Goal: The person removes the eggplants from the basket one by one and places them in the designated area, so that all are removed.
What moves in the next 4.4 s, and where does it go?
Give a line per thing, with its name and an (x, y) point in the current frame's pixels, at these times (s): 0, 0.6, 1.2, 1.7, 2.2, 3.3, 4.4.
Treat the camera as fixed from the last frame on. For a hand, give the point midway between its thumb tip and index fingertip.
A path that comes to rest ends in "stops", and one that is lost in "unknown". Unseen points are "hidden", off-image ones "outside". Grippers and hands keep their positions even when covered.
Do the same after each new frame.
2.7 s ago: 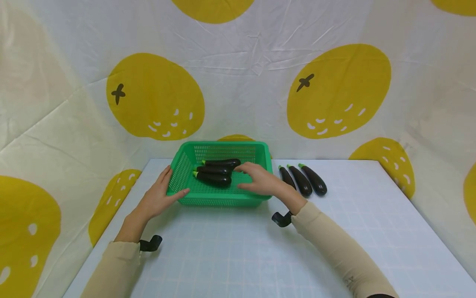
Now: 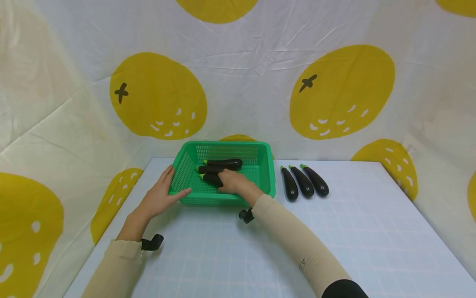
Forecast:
dark purple eggplant: (215, 181) (216, 183) (215, 175) (221, 174) (228, 171) (257, 170) (289, 172)
right hand: (216, 186) (220, 192) (217, 183) (223, 185) (229, 181) (259, 176) (293, 181)

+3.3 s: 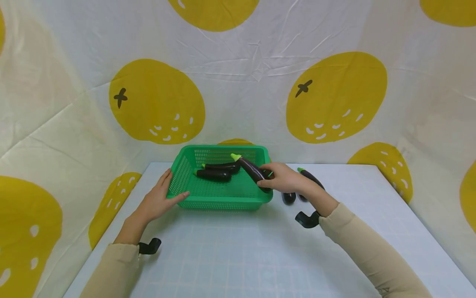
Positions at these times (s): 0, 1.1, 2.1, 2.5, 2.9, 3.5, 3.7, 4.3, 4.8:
dark purple eggplant: (254, 172) (285, 173) (327, 177) (327, 180) stops
right hand: (257, 179) (290, 184) (333, 183) (333, 185) (334, 185) (337, 186) (335, 183) (298, 171) (263, 168)

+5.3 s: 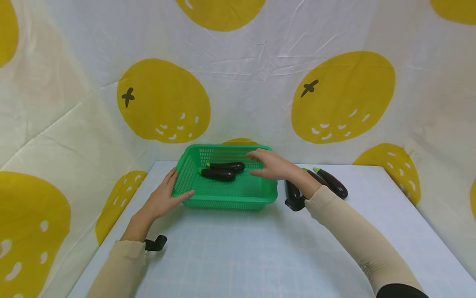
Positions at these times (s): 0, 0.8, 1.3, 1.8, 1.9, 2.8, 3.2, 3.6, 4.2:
dark purple eggplant: (219, 175) (219, 175) (217, 174) (216, 175) (216, 176) (217, 174) (220, 169) (227, 175) (234, 179)
right hand: (247, 165) (225, 168) (219, 176) (220, 176) (221, 177) (223, 176) (225, 173) (233, 179) (240, 184)

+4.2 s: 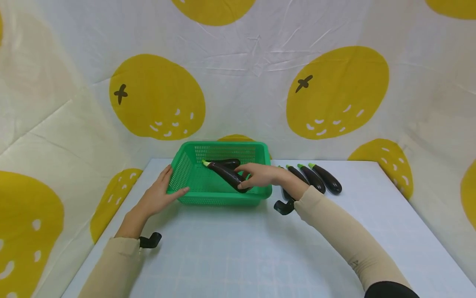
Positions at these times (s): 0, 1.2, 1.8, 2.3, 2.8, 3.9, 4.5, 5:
dark purple eggplant: (228, 175) (260, 172) (284, 175) (310, 172) (334, 170) (342, 175) stops
right hand: (235, 180) (269, 179) (293, 182) (320, 180) (344, 178) (353, 181) stops

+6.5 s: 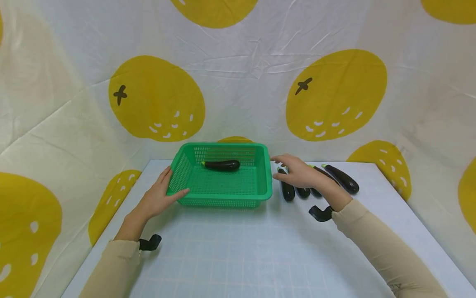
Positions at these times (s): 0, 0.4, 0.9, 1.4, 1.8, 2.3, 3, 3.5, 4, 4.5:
dark purple eggplant: (222, 166) (222, 166) (222, 166) (221, 165) (221, 166) (222, 166) (227, 171) (226, 169) (230, 163) (232, 164)
right hand: (272, 168) (251, 165) (228, 161) (224, 166) (226, 169) (227, 169) (232, 175) (228, 170) (232, 164) (234, 167)

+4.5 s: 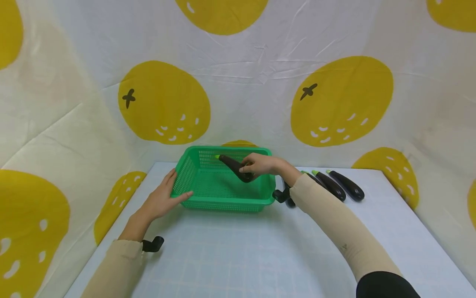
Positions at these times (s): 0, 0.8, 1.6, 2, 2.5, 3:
dark purple eggplant: (237, 167) (251, 164) (284, 169) (299, 171) (322, 172) (350, 172)
right hand: (238, 170) (255, 167) (288, 174) (304, 177) (329, 179) (358, 177)

